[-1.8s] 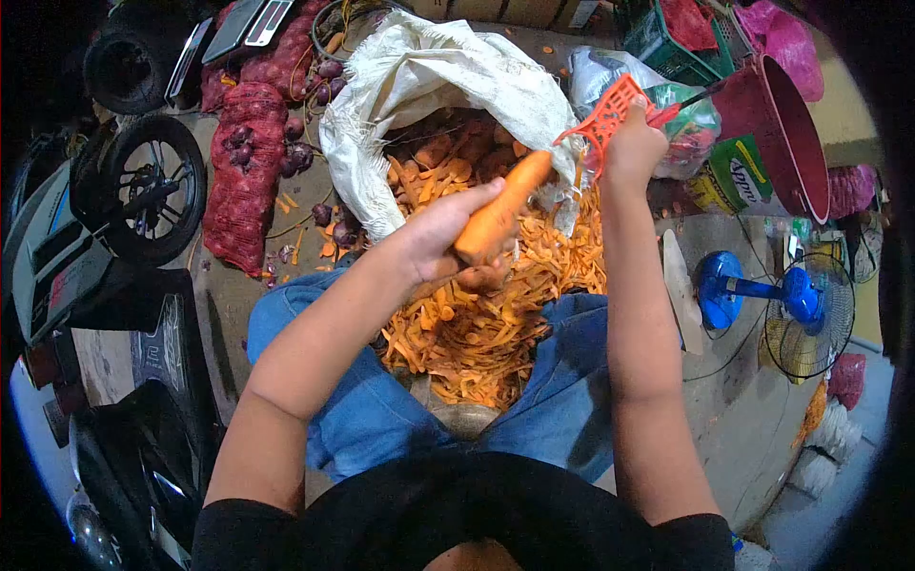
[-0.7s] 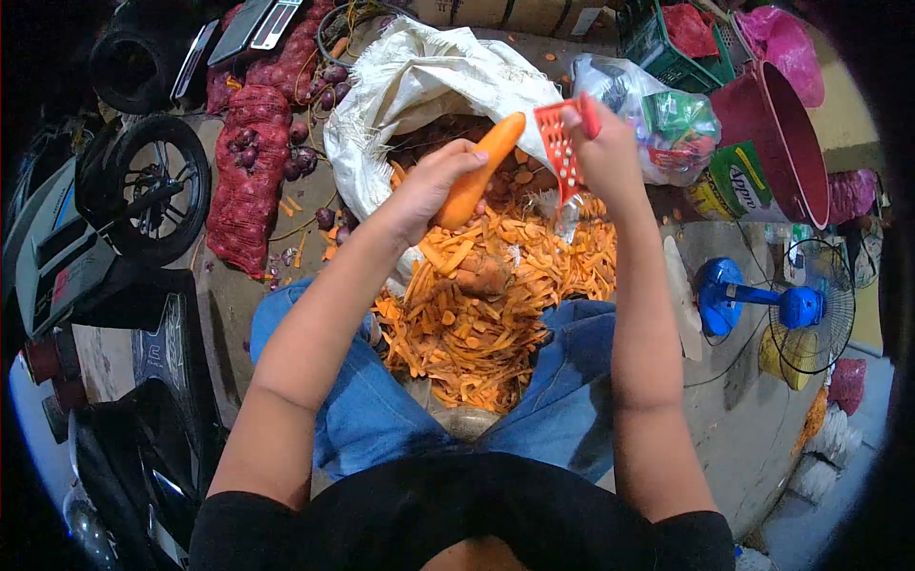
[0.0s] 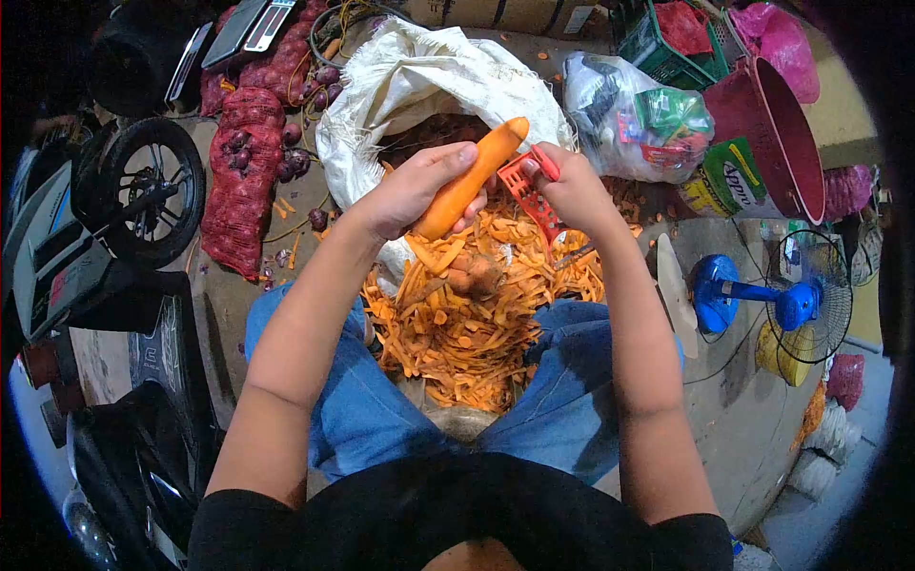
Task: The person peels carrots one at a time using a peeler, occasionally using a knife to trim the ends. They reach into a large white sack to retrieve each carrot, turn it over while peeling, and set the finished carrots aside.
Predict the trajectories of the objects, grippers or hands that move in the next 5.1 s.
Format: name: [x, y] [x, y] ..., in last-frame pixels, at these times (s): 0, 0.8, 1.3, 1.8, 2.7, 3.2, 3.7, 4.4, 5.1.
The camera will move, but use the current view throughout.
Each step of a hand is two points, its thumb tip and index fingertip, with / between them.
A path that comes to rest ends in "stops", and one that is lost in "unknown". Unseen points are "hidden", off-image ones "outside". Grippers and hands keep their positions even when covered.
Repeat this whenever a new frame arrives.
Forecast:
long carrot: [469, 180] [486, 161] [452, 141] [462, 160] [466, 195] hidden hidden hidden hidden
orange plastic peeler: [536, 201] [505, 194] [501, 199] [504, 207] [497, 222] [793, 150] [492, 184] [419, 169] [412, 178]
red-handled knife: [540, 158] [533, 122] [496, 151] [500, 161] [511, 151] [818, 167] [522, 117] [440, 112] [440, 128]
left hand: [473, 154]/[491, 182] [472, 196]/[470, 154] [460, 170]/[454, 136] [466, 194]/[468, 157] [464, 215]/[462, 178] [471, 170]/[461, 150] [519, 186]/[519, 180] [433, 158]/[442, 165] [425, 170]/[433, 174]
right hand: [527, 169]/[532, 169] [508, 140]/[494, 132] [512, 179]/[512, 164] [504, 180]/[508, 174] [485, 183]/[475, 189] [815, 143]/[805, 130] [488, 137]/[479, 147] [711, 154]/[706, 156] [690, 142]/[687, 142]

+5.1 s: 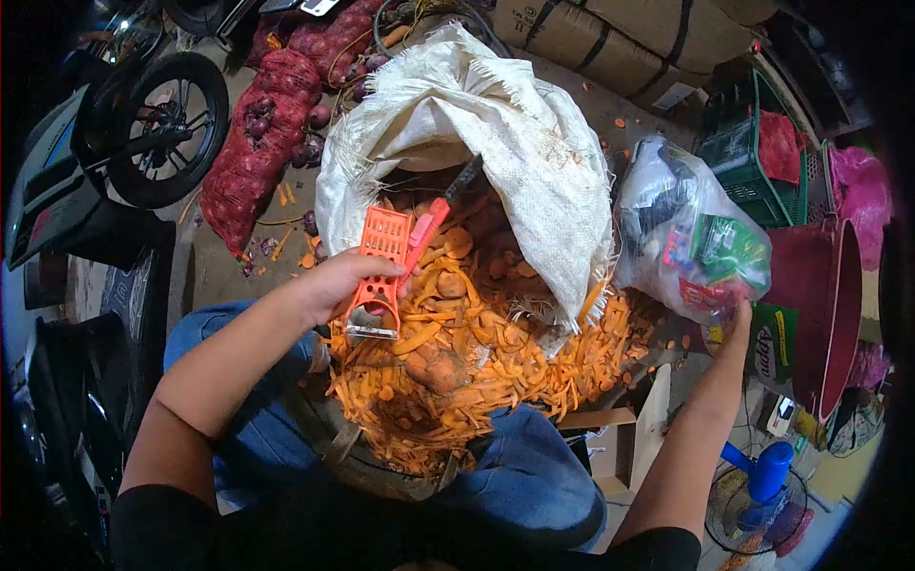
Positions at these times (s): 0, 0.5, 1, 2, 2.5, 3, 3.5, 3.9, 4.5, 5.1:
orange plastic peeler: [379, 271] [426, 291] [392, 467] hidden hidden [255, 300] [418, 350] [447, 344] [491, 351] [624, 361]
red-handled knife: [439, 211] [502, 246] [416, 507] [319, 400] [287, 368] [263, 305] [455, 327] [582, 356] [577, 341] [705, 334]
clear plastic bag of rubbish: [691, 236] [694, 234] [710, 385] [114, 278] [173, 361] stops
left hand: [397, 268]/[410, 271] [450, 303]/[461, 304] [355, 472]/[375, 461] [322, 441]/[314, 422] [305, 434]/[297, 407] [250, 345]/[267, 320] [402, 379]/[423, 357] [447, 373]/[443, 373] [451, 292]/[477, 352] [517, 226]/[517, 189]

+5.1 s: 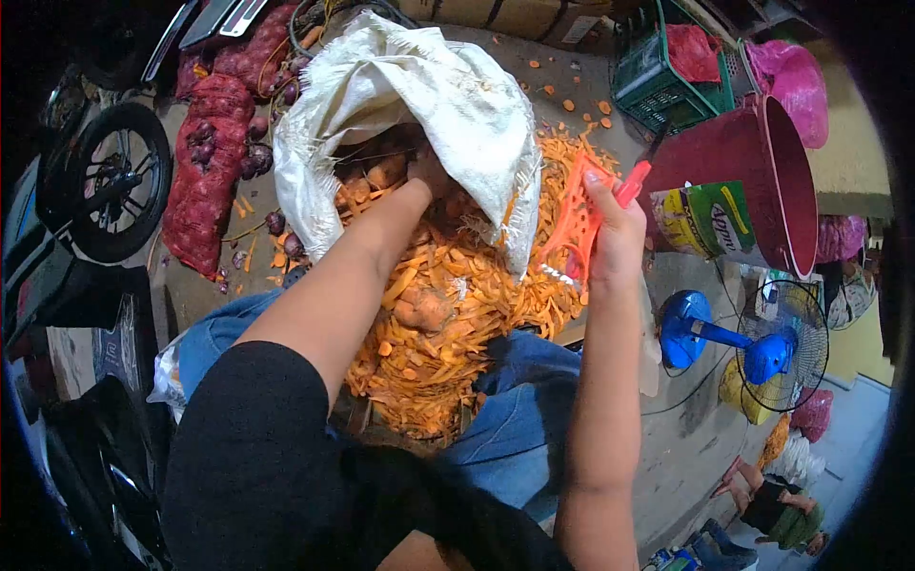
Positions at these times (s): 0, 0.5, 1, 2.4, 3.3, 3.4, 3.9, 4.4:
orange plastic peeler: [575, 221] [575, 215] [579, 214] [472, 205] [502, 199] [445, 226] [463, 219] [488, 208]
red-handled knife: [633, 180] [642, 180] [645, 184] [533, 168] [577, 164] [522, 179] [541, 177] [565, 172]
short thick carrot: hidden hidden [406, 193] [430, 281] [421, 267] [419, 269] [418, 262] [421, 262]
left hand: [459, 169]/[452, 138] [428, 203]/[432, 173] [410, 229]/[412, 159] [430, 236]/[462, 262] [423, 221]/[455, 255] [418, 213]/[455, 241] stops
right hand: [592, 176]/[590, 170] [599, 177]/[601, 172] [604, 174]/[600, 169] [526, 162]/[525, 161] [548, 160]/[538, 171] [499, 166]/[492, 175] [520, 165]/[504, 175] [538, 162]/[526, 173]

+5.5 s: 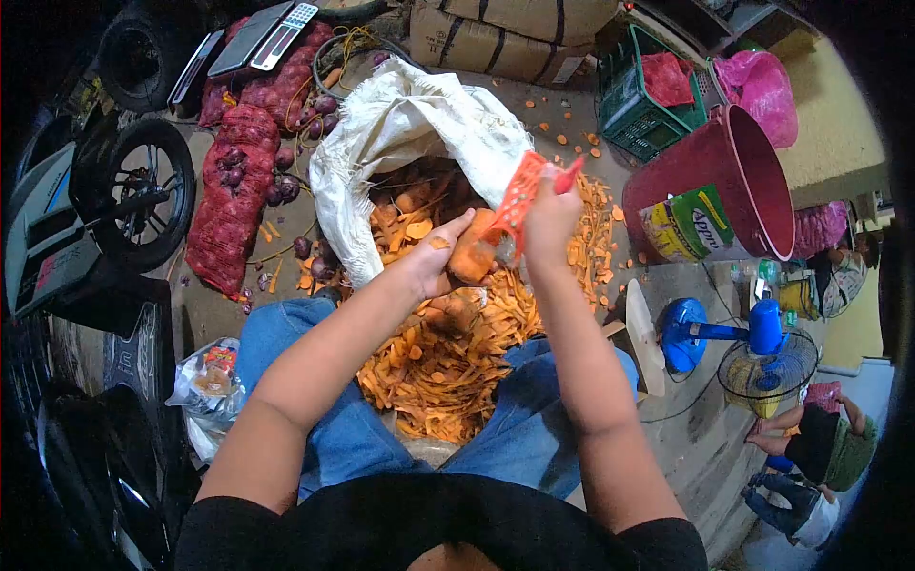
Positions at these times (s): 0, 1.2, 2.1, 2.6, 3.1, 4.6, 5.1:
orange plastic peeler: [516, 204] [505, 207] [580, 189] [589, 187] [521, 200] [578, 187] [592, 188]
red-handled knife: [569, 176] [559, 175] [628, 181] [636, 186] [580, 172] [630, 181] [643, 185]
short thick carrot: [473, 248] [469, 244] [492, 262] [498, 284] [477, 245] [488, 264] [484, 259]
left hand: [473, 211]/[498, 233] [470, 203]/[498, 223] [492, 217]/[511, 242] [501, 237]/[517, 268] [470, 208]/[499, 223] [492, 224]/[512, 253] [484, 218]/[510, 247]
right hand: [551, 169]/[541, 178] [545, 167]/[535, 179] [603, 166]/[590, 177] [615, 169]/[600, 177] [553, 163]/[544, 168] [599, 169]/[588, 174] [614, 169]/[602, 172]

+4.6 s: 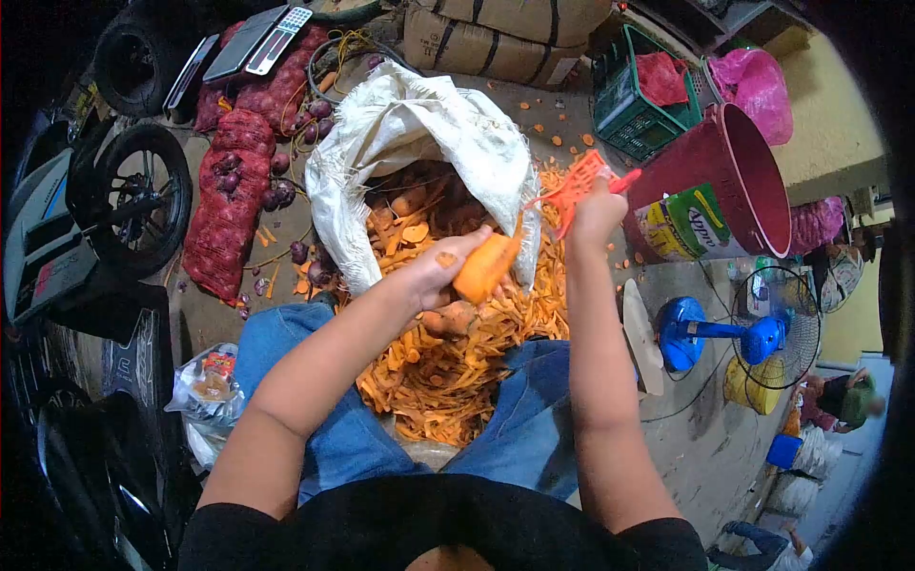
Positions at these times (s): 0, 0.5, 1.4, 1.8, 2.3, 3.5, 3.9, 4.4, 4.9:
orange plastic peeler: [573, 188] [588, 190] [552, 192] [504, 264] [497, 258] [500, 261] [485, 271] [514, 252] [466, 274]
red-handled knife: [625, 181] [638, 185] [611, 168] [490, 219] [497, 206] [499, 213] [477, 223] [521, 222] [482, 196]
short thick carrot: [485, 267] [480, 263] [473, 249] [434, 200] [435, 204] [433, 198] [447, 205] [484, 283] [455, 221]
left hand: [488, 227]/[508, 256] [480, 221]/[506, 250] [479, 215]/[492, 230] [453, 226]/[433, 194] [463, 206]/[455, 192] [450, 224]/[432, 198] [456, 235]/[455, 212] [479, 313]/[494, 271] [465, 248]/[458, 202]
right hand: [594, 170]/[583, 176] [609, 170]/[597, 173] [589, 160]/[580, 164] [507, 237]/[509, 228] [501, 233]/[507, 221] [500, 233]/[506, 226] [492, 242]/[495, 233] [503, 228]/[506, 229] [462, 218]/[449, 218]

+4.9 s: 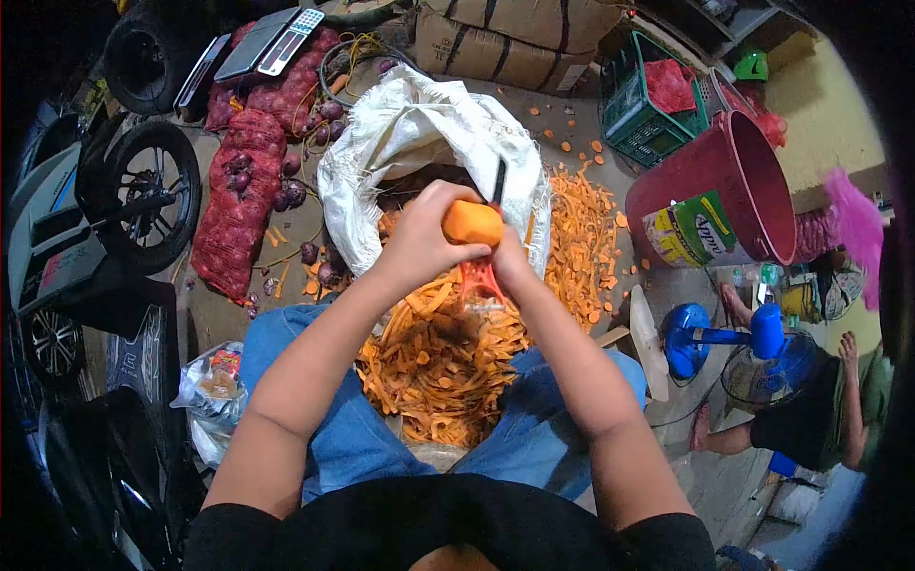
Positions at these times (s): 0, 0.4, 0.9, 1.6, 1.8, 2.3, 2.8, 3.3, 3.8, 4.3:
orange plastic peeler: [479, 277] [495, 265] [506, 278] [533, 263] [619, 218] [723, 276] [739, 289] [727, 264] [704, 236] [695, 230]
red-handled knife: [496, 200] [500, 214] [502, 227] [546, 218] [670, 235] [723, 297] [737, 311] [723, 286] [706, 261] [701, 253]
short thick carrot: [472, 224] [463, 209] [471, 215] [473, 243] [455, 256] [468, 322] [828, 225] hidden hidden hidden
large white woven sack: [430, 136] [430, 136] [430, 136] [430, 136] [430, 136] [430, 136] [430, 136] [430, 136] [436, 149] [433, 158]
left hand: [480, 251]/[475, 205] [468, 240]/[458, 210] [470, 245]/[471, 215] [468, 273]/[472, 242] [440, 276]/[436, 248] [447, 334]/[444, 313] [788, 195]/[790, 166] [401, 288]/[390, 273] [396, 209]/[395, 193] [348, 218]/[348, 200]
right hand: [476, 221]/[463, 221] [500, 229]/[505, 223] [511, 244]/[512, 233] [552, 234]/[560, 230] [650, 214]/[648, 215] [742, 281]/[734, 268] [758, 299]/[751, 289] [743, 274]/[737, 256] [724, 240]/[716, 223] [715, 228]/[706, 215]

